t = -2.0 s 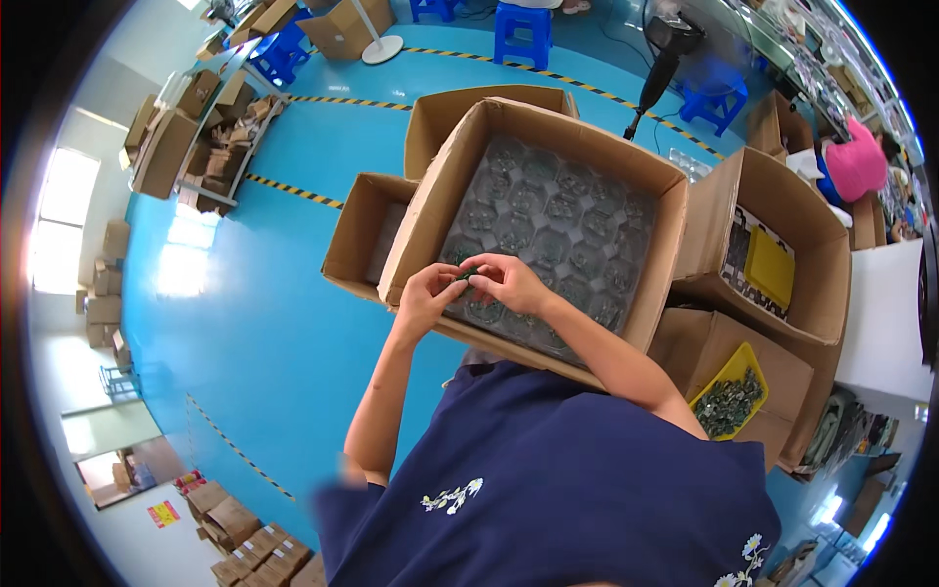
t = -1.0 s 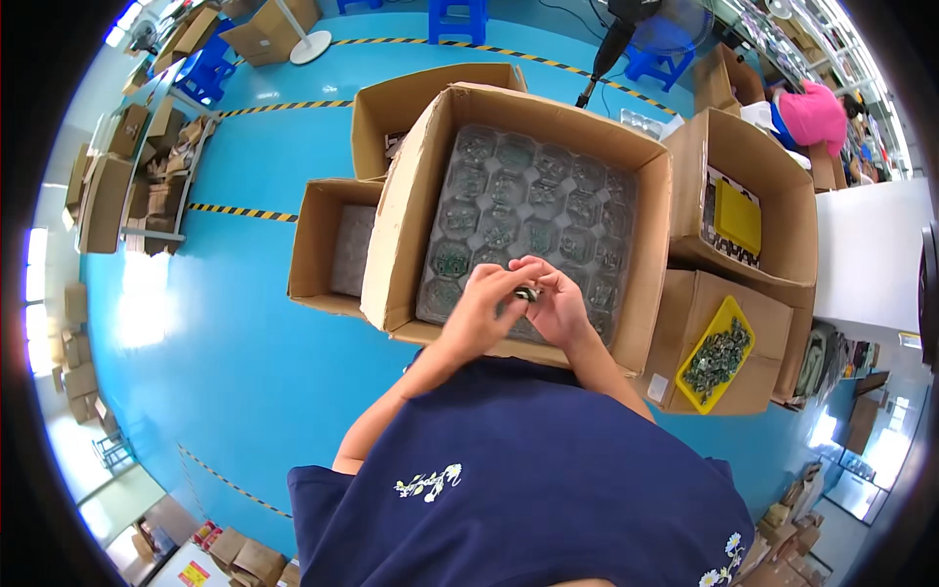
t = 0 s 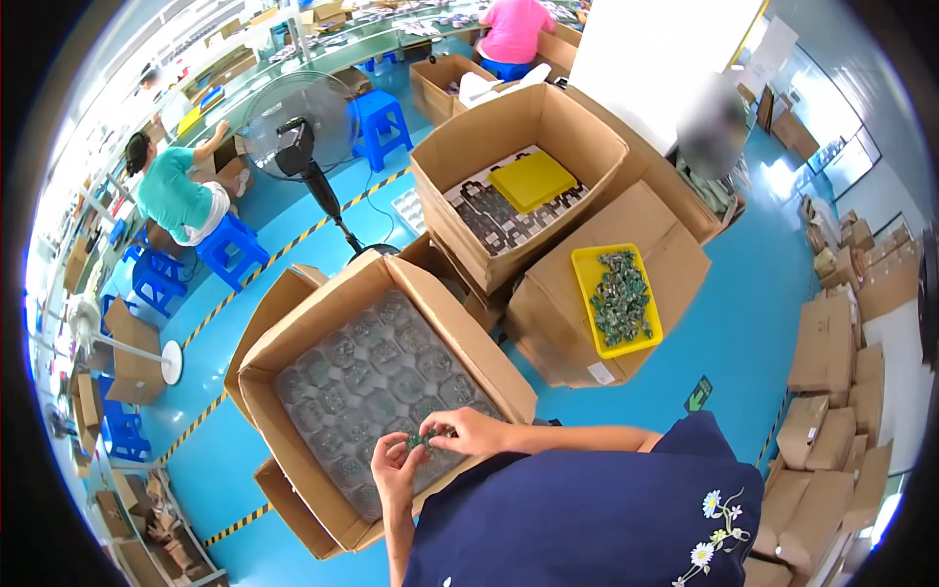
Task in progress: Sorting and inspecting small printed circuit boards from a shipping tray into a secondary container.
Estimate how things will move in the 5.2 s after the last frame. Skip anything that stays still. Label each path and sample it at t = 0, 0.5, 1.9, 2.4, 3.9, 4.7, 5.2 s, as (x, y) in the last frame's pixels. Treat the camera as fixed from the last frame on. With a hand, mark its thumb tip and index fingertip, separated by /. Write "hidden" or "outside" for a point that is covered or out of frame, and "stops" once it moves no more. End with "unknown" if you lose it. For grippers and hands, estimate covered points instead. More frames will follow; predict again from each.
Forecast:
clear plastic compartment tray: (379, 399) (379, 399) (386, 407) (350, 409) (507, 210) stops
small green circuit boards: (420, 439) (481, 399) hidden hidden hidden hidden hidden
small green circuit boards: hidden hidden hidden hidden hidden (415, 420) (434, 439)
left hand: (420, 450)/(407, 435) (470, 406)/(465, 388) (321, 462)/(306, 453) (275, 482)/(255, 464) (378, 412)/(362, 402) (416, 427)/(406, 414) (430, 453)/(421, 437)
right hand: (433, 445)/(423, 434) (497, 392)/(483, 385) (559, 281)/(552, 274) (437, 402)/(435, 362) (538, 272)/(558, 280) (431, 422)/(413, 410) (446, 433)/(431, 426)

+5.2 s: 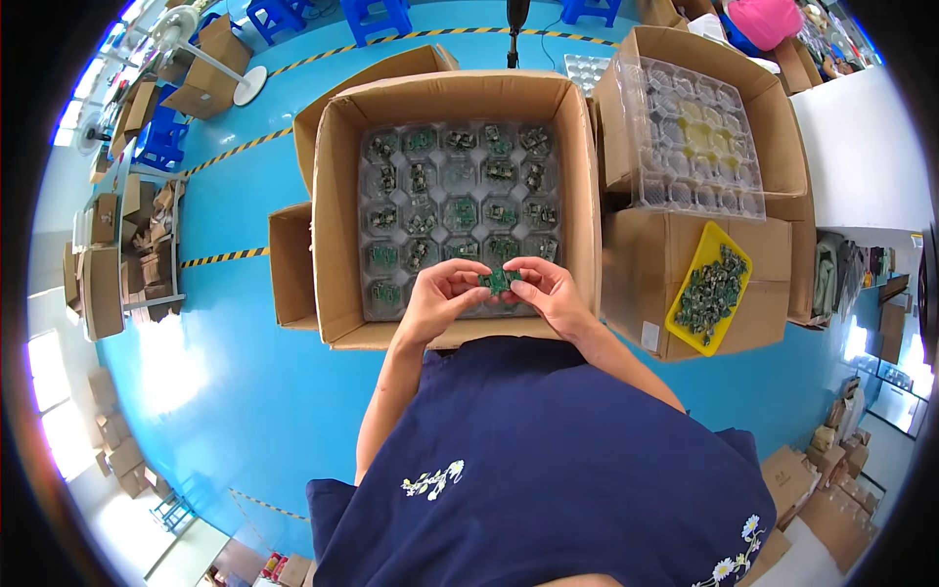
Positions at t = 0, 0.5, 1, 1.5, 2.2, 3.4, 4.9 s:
small green circuit boards: (499, 280) (519, 251) (519, 257) (568, 275) (534, 264) (561, 268) (524, 277)
left hand: (486, 292)/(488, 270) (504, 263)/(510, 241) (502, 267)/(509, 246) (546, 274)/(561, 257) (518, 270)/(524, 260) (539, 257)/(545, 242) (503, 277)/(508, 258)
right hand: (514, 283)/(505, 266) (535, 256)/(529, 240) (534, 262)/(530, 247) (579, 237)/(568, 250) (562, 266)/(555, 255) (580, 243)/(564, 243) (526, 282)/(520, 263)

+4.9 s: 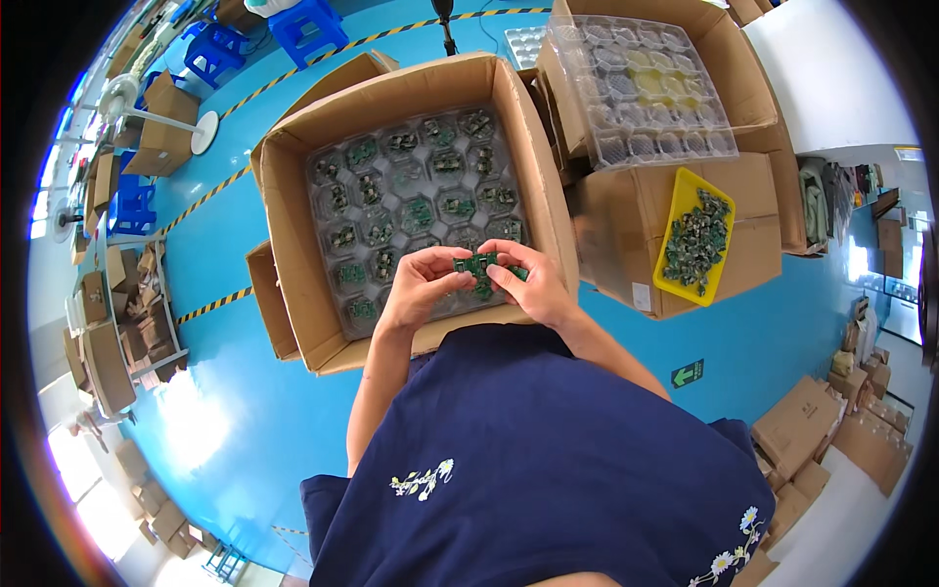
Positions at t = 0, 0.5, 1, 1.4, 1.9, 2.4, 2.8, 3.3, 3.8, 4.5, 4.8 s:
small green circuit boards: (487, 267) (493, 253) (532, 270) (632, 255) hidden hidden hidden hidden hidden hidden hidden
small green circuit boards: hidden hidden hidden hidden (492, 237) (485, 248) (486, 250) (510, 225) (533, 268) (473, 263) (488, 246)
left hand: (466, 272)/(468, 252) (471, 259)/(476, 238) (499, 245)/(497, 201) (513, 245)/(502, 235) (502, 244)/(500, 219) (482, 259)/(472, 229) (477, 261)/(472, 253) (461, 248)/(454, 242) (474, 278)/(479, 265) (460, 246)/(463, 251) (463, 243)/(471, 236)
right hand: (490, 272)/(481, 254) (499, 257)/(490, 240) (540, 231)/(525, 242) (644, 229)/(637, 228) (702, 232)/(695, 233) (504, 255)/(500, 247) (495, 258)/(496, 245) (515, 232)/(515, 219) (519, 231)/(520, 251) (482, 273)/(473, 245) (487, 247)/(484, 231)

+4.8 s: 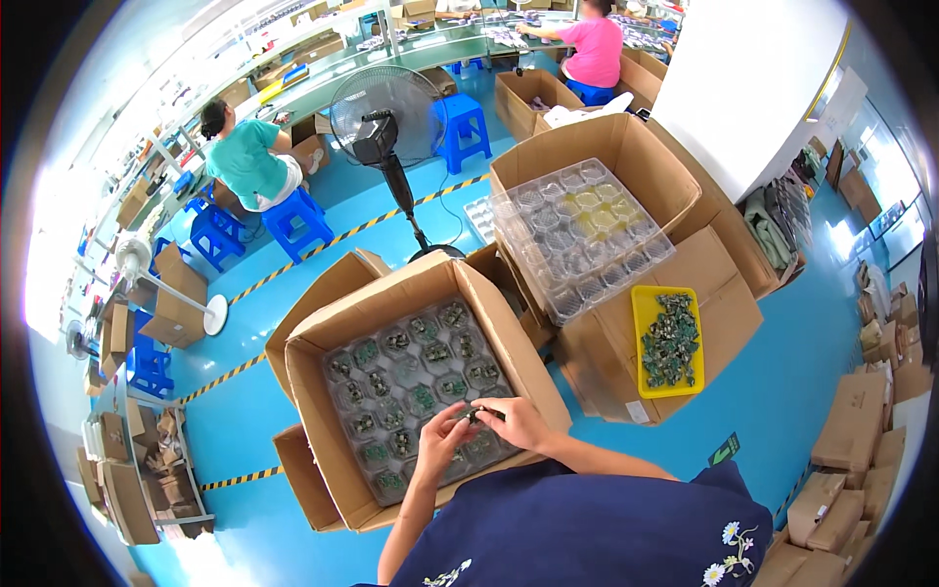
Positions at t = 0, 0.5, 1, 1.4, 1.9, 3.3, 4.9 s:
small green circuit boards: (483, 414) (485, 406) (504, 427) (507, 419) (508, 422) (485, 443) (661, 334)
left hand: (462, 416)/(468, 409) (457, 419)/(456, 410) (414, 438)/(407, 428) (424, 482)/(414, 476) (420, 481)/(416, 473) (454, 438)/(444, 416) (457, 437)/(453, 423)
right hand: (481, 415)/(476, 403) (480, 406)/(474, 395) (499, 395)/(500, 413) (499, 396)/(499, 407) (499, 398)/(499, 408) (477, 412)/(468, 425) (672, 318)/(664, 317)

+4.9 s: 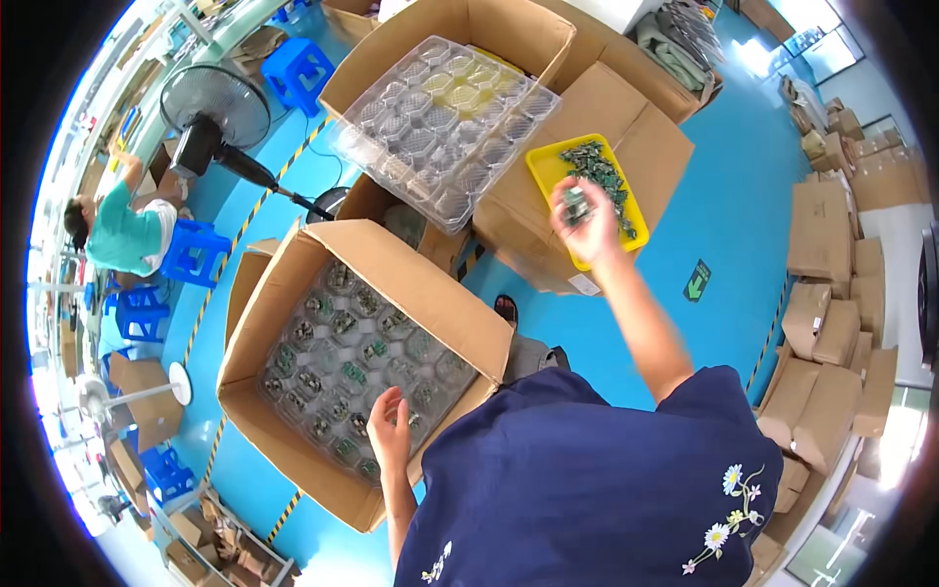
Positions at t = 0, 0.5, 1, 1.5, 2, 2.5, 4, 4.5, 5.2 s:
small green circuit boards: hidden hidden (407, 414) (409, 415) (409, 406) (432, 402) (411, 397) (426, 383) (446, 365)
left hand: (403, 401)/(394, 388) (417, 425)/(411, 416) (405, 424)/(404, 414) (396, 421)/(400, 410) (404, 428)/(399, 415) (395, 465)/(389, 461) (390, 405)/(392, 391) (415, 407)/(405, 398) (378, 410)/(364, 416)
right hand: (582, 182)/(572, 185) (609, 172)/(594, 172) (412, 410)/(392, 398) (413, 407)/(403, 406) (412, 380)/(402, 397) (406, 391)/(422, 399) (411, 390)/(427, 398) (414, 368)/(401, 376) (425, 352)/(422, 359)

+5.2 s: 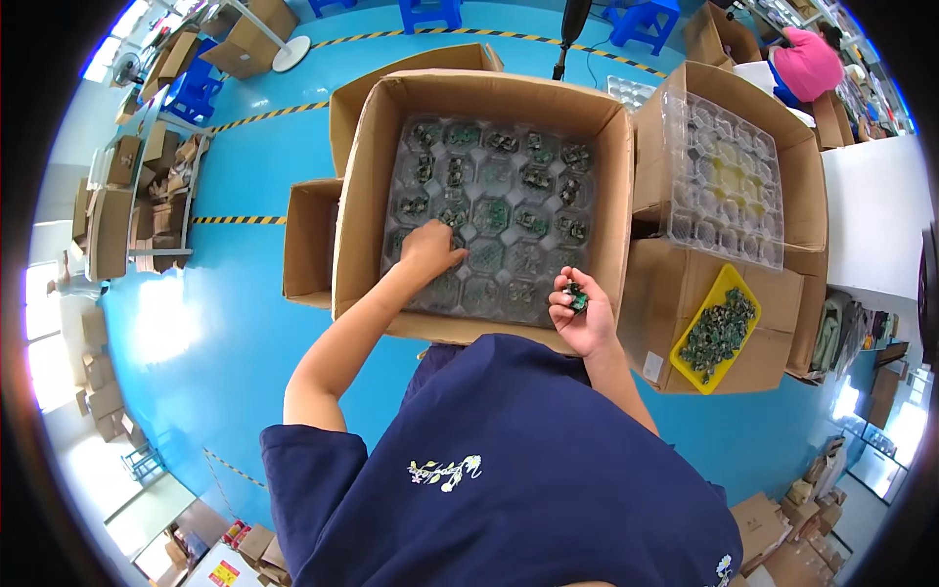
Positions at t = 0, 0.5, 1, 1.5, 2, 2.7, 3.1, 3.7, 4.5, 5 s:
small green circuit boards: (577, 296) (549, 302) (506, 270) (520, 300) (536, 313) (555, 258) (552, 247) (559, 276) (545, 282) (706, 329)
left hand: (462, 252)/(442, 242) (453, 245)/(446, 239) (483, 250)/(492, 256) (515, 280)/(521, 281) (538, 312)/(540, 300) (467, 233)/(462, 227) (435, 218)/(431, 213) (526, 279)/(522, 252) (524, 285)/(530, 256) (559, 256)/(560, 229)
right hand: (577, 271)/(568, 272) (543, 279)/(533, 271) (515, 274)/(506, 275) (526, 301)/(520, 302) (549, 275)/(523, 276) (550, 220)/(545, 240) (545, 217)/(542, 229) (543, 252)/(541, 260) (551, 265)/(533, 251) (725, 319)/(718, 312)

